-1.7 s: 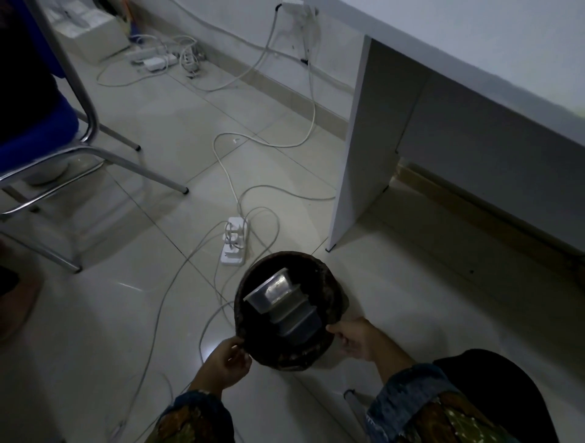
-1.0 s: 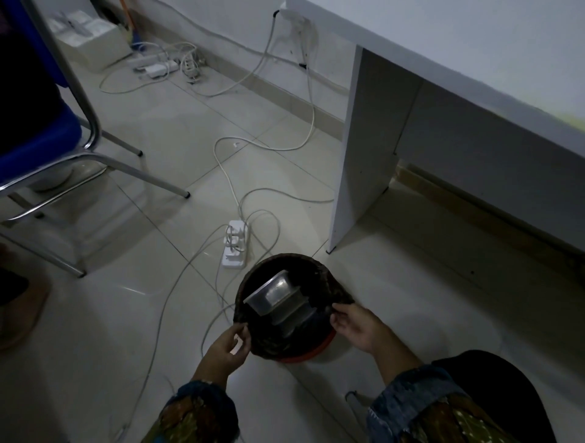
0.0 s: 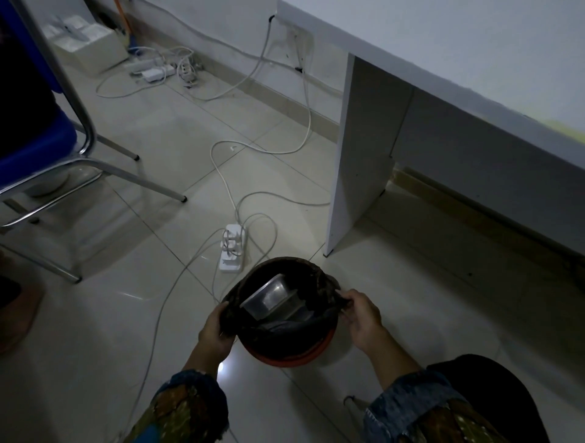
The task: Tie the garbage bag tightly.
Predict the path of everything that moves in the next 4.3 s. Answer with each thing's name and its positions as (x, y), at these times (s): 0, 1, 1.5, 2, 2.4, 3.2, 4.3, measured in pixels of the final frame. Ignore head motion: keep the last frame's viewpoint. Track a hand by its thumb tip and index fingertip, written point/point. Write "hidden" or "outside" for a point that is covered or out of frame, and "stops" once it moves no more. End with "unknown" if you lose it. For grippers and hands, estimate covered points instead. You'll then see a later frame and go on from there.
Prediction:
left hand: (229, 305)/(232, 303) (224, 292)/(229, 288) (216, 292)/(205, 297) (202, 292)/(201, 288) (225, 298)/(197, 304) (236, 282)/(239, 286) (230, 290)/(247, 294)
right hand: (336, 298)/(335, 294) (355, 290)/(358, 288) (344, 288)/(373, 304) (360, 297)/(373, 292) (363, 276)/(385, 300) (359, 279)/(350, 286) (355, 292)/(358, 295)

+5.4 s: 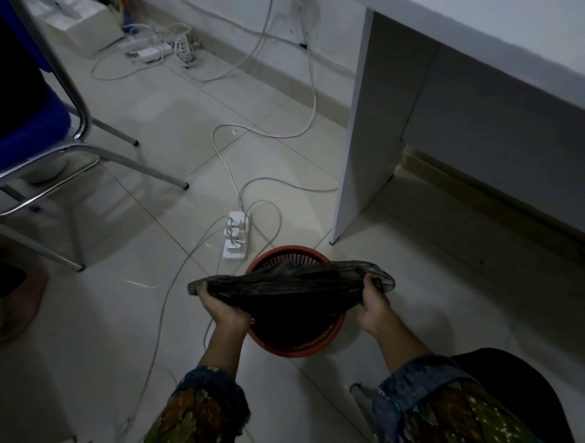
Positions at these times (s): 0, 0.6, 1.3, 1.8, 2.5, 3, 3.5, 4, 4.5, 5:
black garbage bag: (292, 298) (297, 297) (295, 297) (293, 305) (296, 305) (296, 309) (294, 309) (298, 312) (305, 312) (299, 311)
left hand: (208, 280)/(232, 272) (260, 262)/(257, 281) (247, 275)/(257, 284) (245, 294)/(248, 284) (276, 280)/(258, 281) (290, 283)/(288, 278) (297, 297)/(297, 275) (297, 285)/(300, 280) (304, 301)/(306, 284) (296, 286)/(291, 278)
right hand: (362, 273)/(355, 283) (362, 274)/(356, 285) (344, 262)/(344, 265) (364, 270)/(358, 281) (330, 282)/(329, 275) (304, 294)/(293, 293) (308, 286)/(298, 283) (301, 297)/(292, 294) (311, 285)/(321, 287) (308, 293)/(304, 304)

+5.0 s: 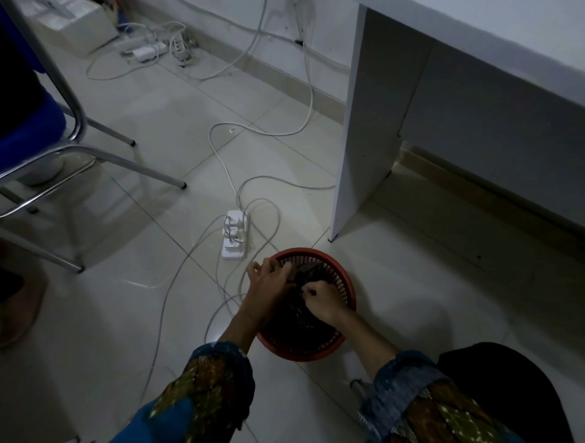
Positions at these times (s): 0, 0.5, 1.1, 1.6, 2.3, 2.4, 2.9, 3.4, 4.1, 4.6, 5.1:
left hand: (294, 284)/(289, 276) (300, 295)/(290, 291) (277, 305)/(282, 288) (269, 300)/(271, 288) (281, 277)/(282, 289) (281, 274)/(284, 285) (286, 301)/(285, 280) (289, 319)/(299, 308) (299, 316)/(305, 301) (300, 282)/(303, 271) (298, 276)/(293, 266)
right hand: (307, 291)/(303, 302) (312, 296)/(299, 293) (320, 294)/(317, 291) (336, 299)/(327, 302) (319, 316)/(309, 283) (311, 321)/(298, 299) (307, 291)/(308, 290) (307, 284)/(312, 282) (313, 280)/(314, 273) (322, 270)/(324, 268) (305, 299)/(305, 287)

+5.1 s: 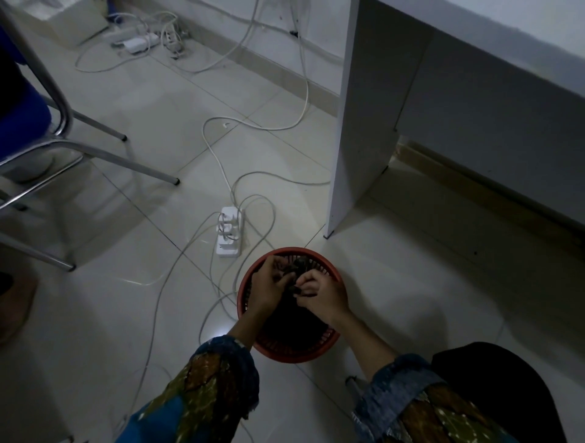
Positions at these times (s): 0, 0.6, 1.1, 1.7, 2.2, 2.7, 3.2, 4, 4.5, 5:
left hand: (292, 274)/(287, 265) (288, 279)/(285, 266) (296, 287)/(295, 280) (283, 286)/(283, 270) (282, 275)/(285, 271) (274, 273)/(271, 271) (269, 271)/(271, 279) (287, 275)/(283, 286) (280, 302)/(284, 270) (292, 282)/(295, 281)
right hand: (299, 299)/(299, 287) (294, 295)/(289, 290) (286, 300)/(287, 293) (291, 293)/(291, 287) (311, 264)/(303, 266) (298, 290)/(303, 275) (305, 289)/(307, 301) (280, 299)/(280, 296) (294, 278)/(298, 275) (303, 272)/(300, 272)

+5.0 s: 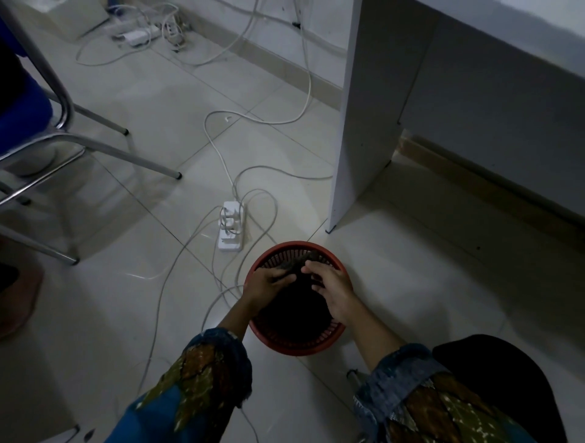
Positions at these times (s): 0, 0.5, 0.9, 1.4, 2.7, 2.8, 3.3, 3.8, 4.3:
left hand: (294, 276)/(297, 275) (292, 268)/(292, 264) (286, 269)/(289, 266) (290, 275)/(285, 262) (298, 283)/(286, 273) (297, 285)/(286, 276) (295, 280)/(286, 266) (288, 288)/(280, 279) (289, 291)/(281, 283)
right hand: (305, 266)/(302, 266) (305, 278)/(301, 275) (300, 285)/(297, 280) (287, 288)/(286, 278) (296, 279)/(299, 277) (297, 279)/(297, 278) (290, 283)/(289, 285) (297, 280)/(292, 279) (298, 289)/(307, 272)

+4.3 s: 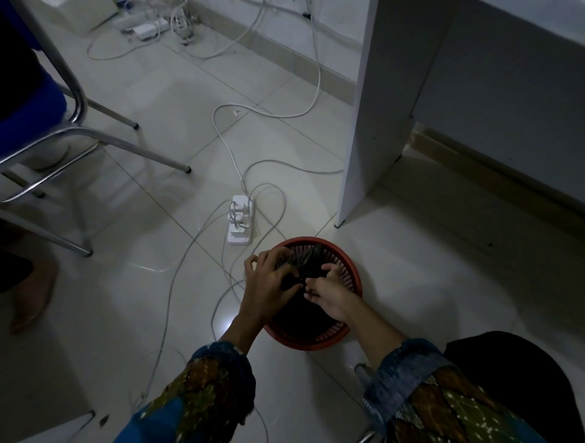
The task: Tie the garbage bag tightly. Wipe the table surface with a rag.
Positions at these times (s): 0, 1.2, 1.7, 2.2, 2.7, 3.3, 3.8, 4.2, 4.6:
black garbage bag: (303, 298) (300, 296) (302, 298) (316, 310) (316, 310) (316, 310) hidden hidden hidden
left hand: (300, 284)/(291, 277) (272, 289)/(272, 270) (279, 271)/(268, 263) (280, 244)/(269, 215) (313, 268)/(300, 209) (390, 193)/(369, 115) outside unknown
right hand: (308, 283)/(317, 266) (317, 278)/(327, 274) (329, 275)/(335, 266) (351, 248)/(355, 223) (367, 237)/(366, 194) (435, 219)/(437, 110) outside unknown

